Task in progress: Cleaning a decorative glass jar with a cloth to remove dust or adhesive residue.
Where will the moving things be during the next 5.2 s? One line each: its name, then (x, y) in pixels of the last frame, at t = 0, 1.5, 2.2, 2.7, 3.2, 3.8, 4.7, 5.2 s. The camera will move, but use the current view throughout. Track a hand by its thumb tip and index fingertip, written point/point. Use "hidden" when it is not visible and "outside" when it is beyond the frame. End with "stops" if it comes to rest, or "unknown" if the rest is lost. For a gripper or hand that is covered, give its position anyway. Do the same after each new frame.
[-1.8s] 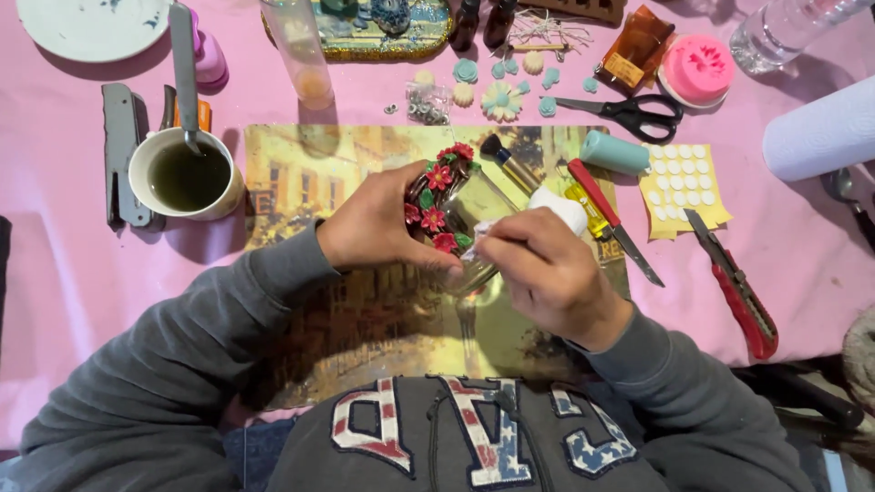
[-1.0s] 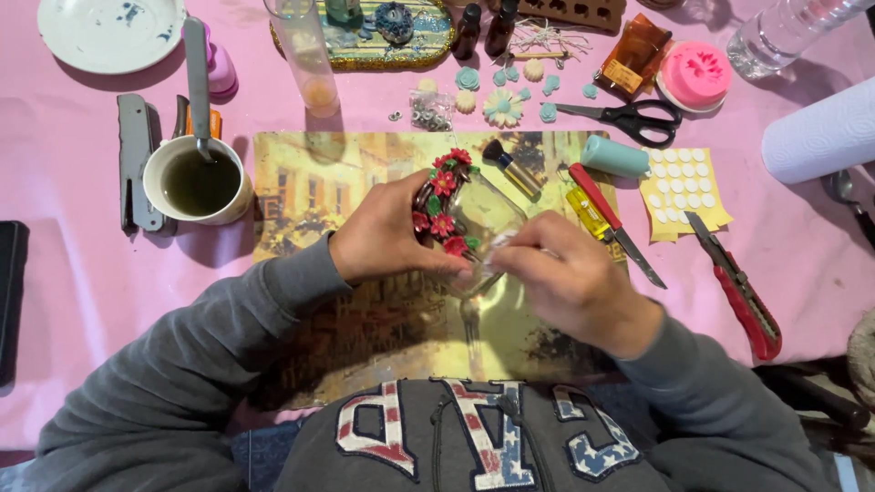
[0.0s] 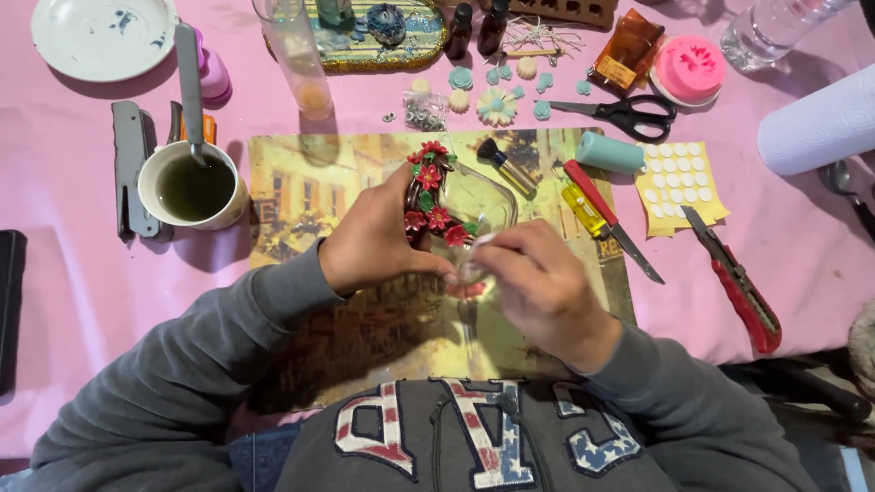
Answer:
glass jar with red flower rim: (459, 212) (460, 207) (459, 209) (460, 206) (454, 208) (453, 206) (440, 219) (437, 237)
white wiping cloth: (484, 246) (499, 315) (510, 317) (489, 251) (503, 239) (532, 228) (536, 234) (534, 271)
left hand: (447, 276)/(436, 157) (486, 266)/(433, 190) (481, 268)/(433, 184) (452, 266)/(438, 159) (454, 264)/(434, 173) (445, 268)/(431, 173) (420, 279)/(428, 179) (390, 278)/(430, 202)
right hand: (482, 249)/(479, 252) (472, 241)/(499, 162) (487, 250)/(504, 171) (489, 258)/(491, 258) (493, 255)/(487, 245) (474, 286)/(458, 263) (459, 269)/(441, 249) (542, 235)/(539, 217)

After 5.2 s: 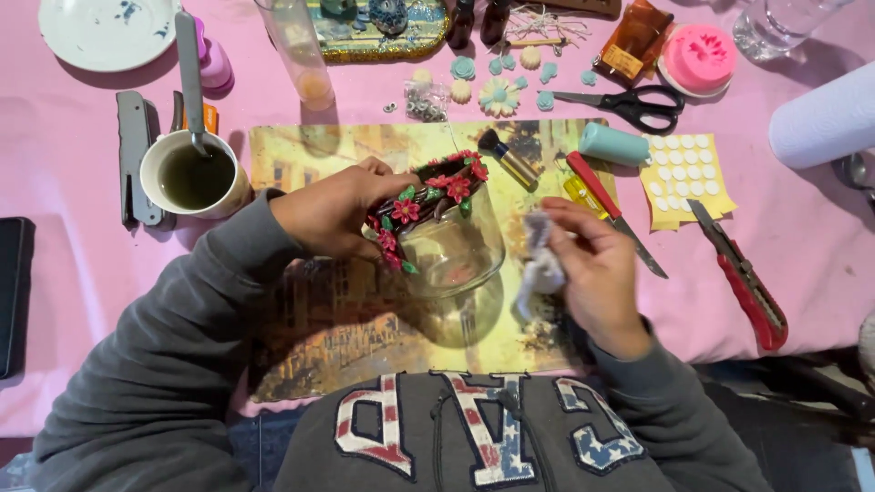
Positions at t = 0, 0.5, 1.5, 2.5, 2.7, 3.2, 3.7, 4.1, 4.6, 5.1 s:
glass jar with red flower rim: (440, 230) (447, 205) (451, 209) (452, 206) (454, 208) (447, 203) (443, 208) (444, 208) (442, 207) (436, 207)
white wiping cloth: (539, 265) (517, 235) (538, 226) (547, 224) (529, 208) (527, 220) (497, 229) (506, 229) (519, 228) (509, 282)
left hand: (393, 271)/(433, 194) (414, 261)/(424, 230) (428, 266)/(419, 247) (432, 274)/(440, 240) (431, 273)/(440, 232) (433, 278)/(436, 240) (443, 295)/(446, 254) (446, 295)/(446, 254) (442, 293)/(442, 252) (451, 295)/(450, 257)
right hand: (546, 228)/(544, 210) (471, 245)/(459, 241) (480, 240)/(483, 240) (481, 249)/(466, 249) (474, 247)/(463, 242) (482, 258)/(468, 263) (485, 244)/(468, 240) (483, 241)/(469, 240) (475, 252)/(463, 255) (483, 233)/(494, 219)

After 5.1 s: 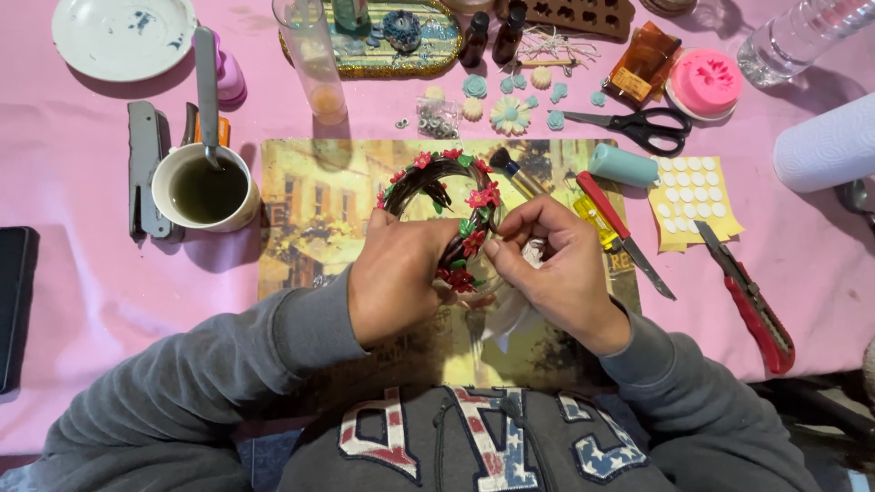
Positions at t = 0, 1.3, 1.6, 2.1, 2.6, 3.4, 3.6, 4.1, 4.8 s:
white wiping cloth: (513, 294) (506, 303) (508, 303) (507, 304) (501, 303) (494, 306) stops
left hand: (456, 306)/(456, 269) (452, 294)/(451, 261) (448, 294)/(450, 263) (450, 294)/(453, 265) (448, 292)/(453, 264) stops
right hand: (489, 247)/(500, 233) (481, 249)/(501, 250) (477, 254)/(501, 256) stops

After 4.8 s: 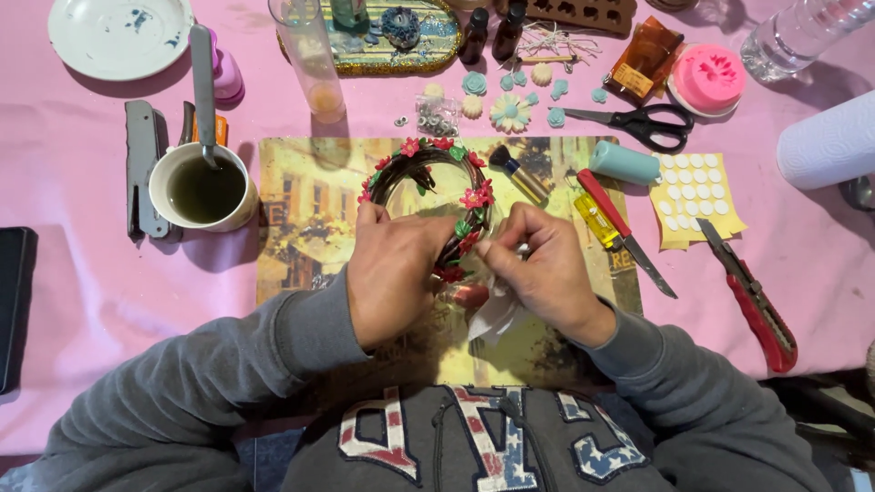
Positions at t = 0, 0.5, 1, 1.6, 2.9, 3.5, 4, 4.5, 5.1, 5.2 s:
glass jar with red flower rim: (433, 215) (433, 214) (433, 214) (437, 216) (461, 218) (460, 223) (455, 218) (451, 220) (449, 210) (454, 213)
white wiping cloth: (494, 307) (496, 304) (500, 303) (506, 298) (556, 242) (554, 230) (505, 251) (493, 245) (508, 234) (520, 226)
left hand: (444, 286)/(453, 257) (446, 287)/(449, 260) (448, 286)/(450, 261) (448, 284)/(449, 264) (478, 309)/(462, 267) (475, 306)/(462, 265) (472, 301)/(462, 265) (463, 291)/(457, 257) (448, 281)/(445, 252) (444, 279)/(439, 252)
right hand: (477, 251)/(499, 257) (477, 253)/(500, 259) (478, 250)/(502, 255) (482, 250)/(506, 253) (528, 232)/(538, 221) (492, 247)/(484, 249) (482, 258)/(473, 259) (503, 234)/(495, 223) (487, 250)/(474, 253) (482, 255)/(465, 258)

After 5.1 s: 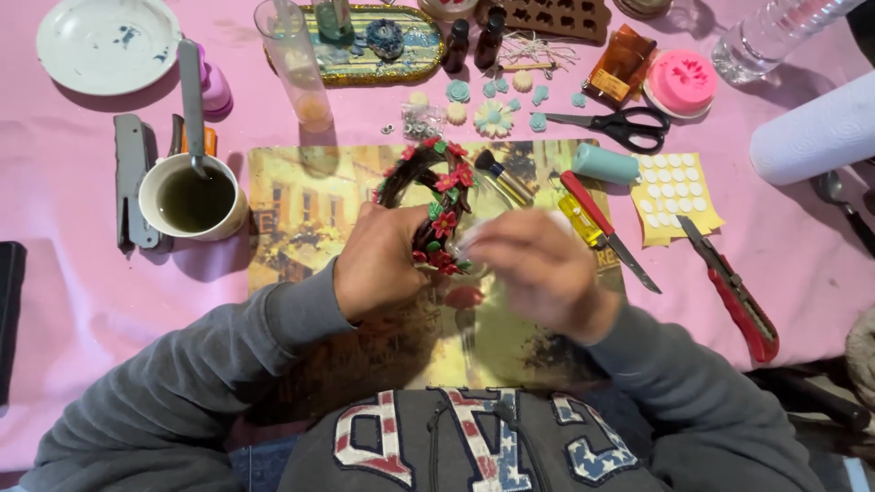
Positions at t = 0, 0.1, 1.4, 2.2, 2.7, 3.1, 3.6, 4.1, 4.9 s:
glass jar with red flower rim: (442, 212) (447, 215) (435, 215) (433, 214) (443, 213) (436, 216) (447, 220) (440, 230) (447, 222)
white wiping cloth: (499, 235) (512, 227) (528, 266) (468, 245) (513, 251) (463, 235) (496, 215) (501, 301) (472, 278)
left hand: (443, 284)/(439, 254) (439, 282)/(433, 255) (409, 267)/(402, 243) (438, 238)/(413, 217) (438, 237)/(418, 208) (432, 241)/(409, 220) (428, 264)/(413, 234) (411, 288)/(396, 251) (429, 282)/(402, 257)
right hand: (479, 252)/(466, 255) (474, 257)/(458, 260) (522, 254)/(515, 249) (451, 258)/(452, 251) (447, 291)/(444, 279) (467, 244)/(458, 237) (487, 213)/(495, 205) (499, 282)/(500, 272) (456, 270)/(455, 264)

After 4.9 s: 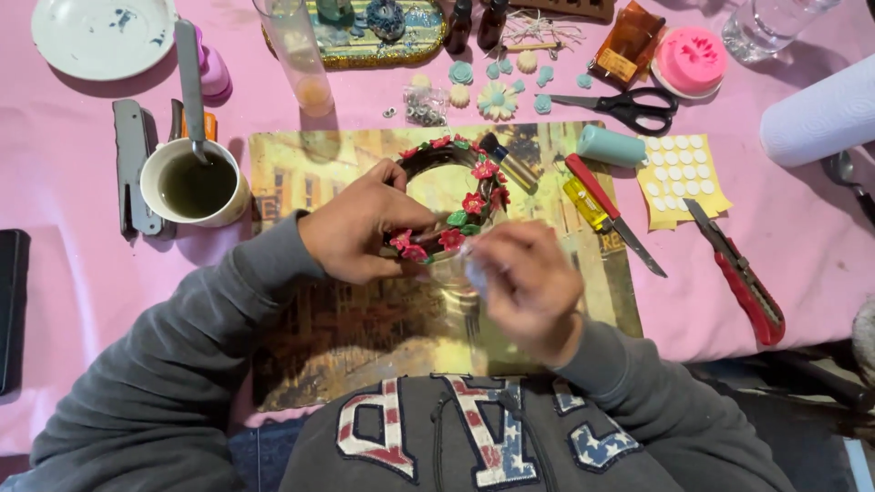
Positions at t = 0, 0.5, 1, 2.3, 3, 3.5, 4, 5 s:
glass jar with red flower rim: (448, 210) (457, 212) (438, 216) (439, 227) (438, 233) (427, 230) (425, 231) (450, 215)
white wiping cloth: (474, 268) (450, 274) (499, 268) (488, 296) (488, 306) (487, 308) (484, 302) (480, 290)
left hand: (430, 272)/(403, 247) (411, 279)/(422, 255) (420, 293)/(417, 248) (408, 286)/(421, 264) (408, 286)/(409, 259) (390, 275)/(390, 252) (375, 280)/(403, 209) (477, 285)/(449, 270)
right hand: (459, 259)/(458, 253) (458, 282)/(442, 287) (503, 230)/(509, 212) (492, 241)/(490, 233) (497, 262)/(495, 252) (495, 269)/(492, 260) (490, 274)/(486, 262) (484, 260)/(484, 254)

